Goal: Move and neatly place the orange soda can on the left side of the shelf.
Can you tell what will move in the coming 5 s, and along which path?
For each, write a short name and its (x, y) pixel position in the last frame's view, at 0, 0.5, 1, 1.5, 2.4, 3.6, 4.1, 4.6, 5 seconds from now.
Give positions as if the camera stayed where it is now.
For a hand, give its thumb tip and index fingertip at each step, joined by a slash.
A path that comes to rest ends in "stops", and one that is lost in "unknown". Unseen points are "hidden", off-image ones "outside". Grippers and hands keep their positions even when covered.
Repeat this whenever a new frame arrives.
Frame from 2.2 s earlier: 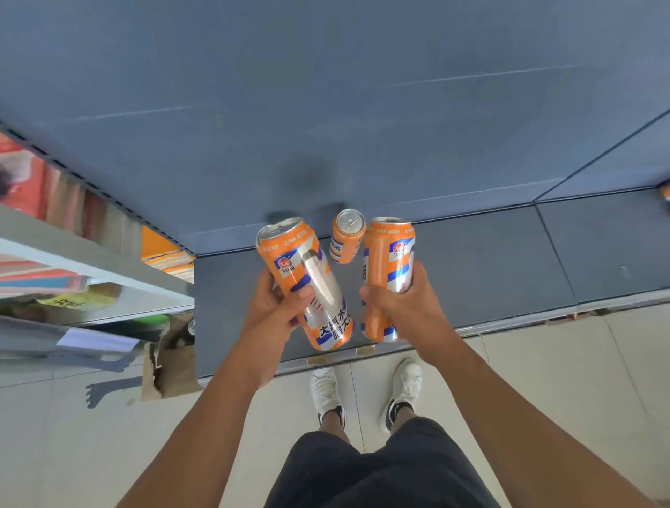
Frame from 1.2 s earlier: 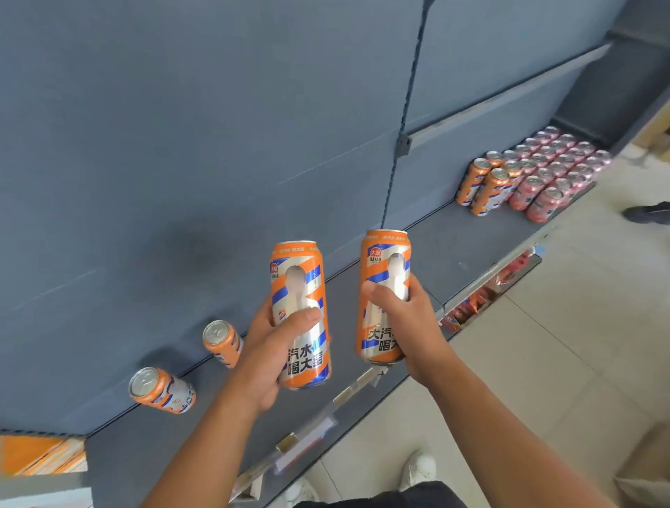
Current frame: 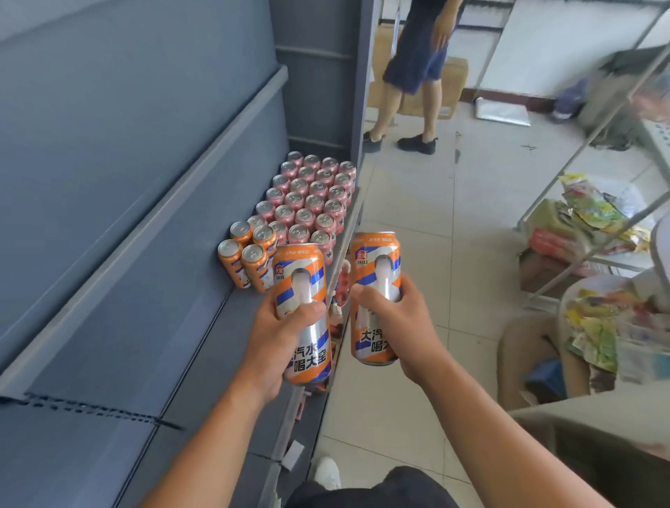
orange soda can: (304, 313) (319, 230) (304, 212) (268, 247) (282, 289) (280, 278) stops
orange soda can: (375, 299) (379, 188) (353, 139) (289, 177) (282, 223) (287, 226) (301, 223) (318, 220) hidden
left hand: (324, 312)/(315, 285) (350, 198)/(334, 192) (327, 164)/(307, 168) (287, 208)/(253, 211) (295, 259)/(270, 265) (291, 248)/(265, 257) (294, 253)/(270, 265) (310, 386)/(288, 421) outside
right hand: (352, 290)/(362, 280) (360, 186)/(365, 182) (336, 154)/(336, 144) (285, 197)/(278, 180) (290, 243)/(275, 223) (297, 240)/(276, 225) (292, 233)/(267, 230) (293, 337)/(257, 343) outside

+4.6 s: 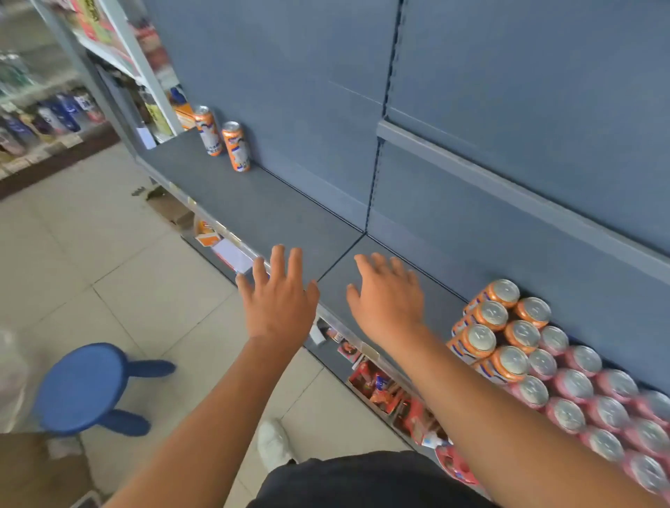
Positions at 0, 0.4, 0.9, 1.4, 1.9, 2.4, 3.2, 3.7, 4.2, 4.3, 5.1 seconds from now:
orange soda can: (207, 131) (207, 131) (207, 131) (207, 131) (207, 131) (209, 129) (196, 121) (180, 90) (182, 85) (183, 85) (232, 157)
orange soda can: (237, 147) (237, 147) (237, 147) (237, 147) (237, 147) (238, 145) (227, 143) (209, 114) (204, 102) (207, 101) (226, 201)
left hand: (309, 283)/(292, 258) (150, 238)/(132, 215) (127, 181)/(107, 158) (159, 126)/(151, 114) (177, 121)/(179, 110) (200, 132)/(202, 122) (193, 115)/(201, 116) (176, 69)/(188, 76) (177, 70)/(189, 67) (178, 70)/(190, 66) (211, 146)/(245, 145)
right hand: (353, 283)/(361, 255) (194, 232)/(207, 208) (155, 170)/(169, 155) (188, 124)/(199, 121) (201, 126)/(215, 129) (228, 147)/(243, 141) (206, 133)/(226, 142) (199, 97)/(210, 102) (193, 75)/(213, 90) (200, 77)/(215, 86) (227, 165)/(246, 182)

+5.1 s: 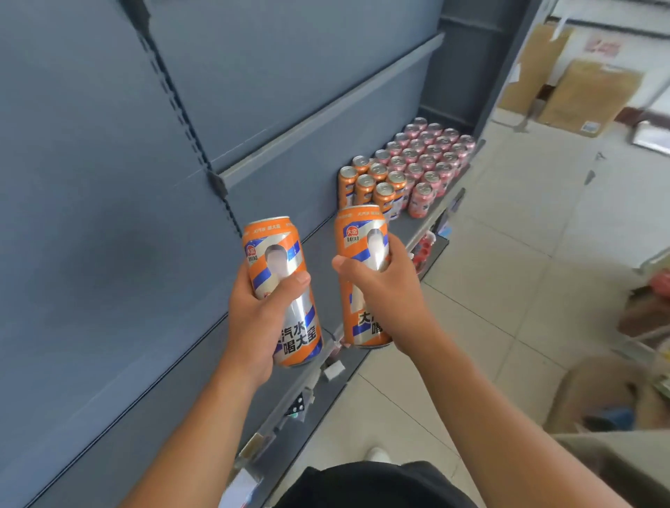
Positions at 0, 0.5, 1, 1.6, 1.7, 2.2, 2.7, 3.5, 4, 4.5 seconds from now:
orange soda can: (283, 291) (421, 218) (431, 165) (432, 155) (433, 159) (415, 184) (403, 213) (401, 212) (406, 190) (409, 188)
orange soda can: (364, 277) (495, 226) (484, 167) (470, 143) (469, 143) (436, 160) (415, 182) (412, 193) stops
left hand: (307, 277)/(290, 256) (448, 210)/(437, 189) (457, 153)/(443, 142) (446, 143)/(431, 134) (446, 146)/(429, 138) (436, 180)/(407, 173) (420, 208)/(399, 206) (415, 204)/(389, 205) (422, 182)/(397, 181) (446, 183)/(433, 168)
right hand: (336, 257)/(356, 242) (475, 203)/(493, 195) (471, 142)/(484, 146) (454, 131)/(463, 127) (454, 136)/(461, 129) (432, 167)/(425, 152) (414, 192)/(409, 175) (413, 201)/(407, 185) (424, 171)/(416, 167) (451, 136)/(449, 126)

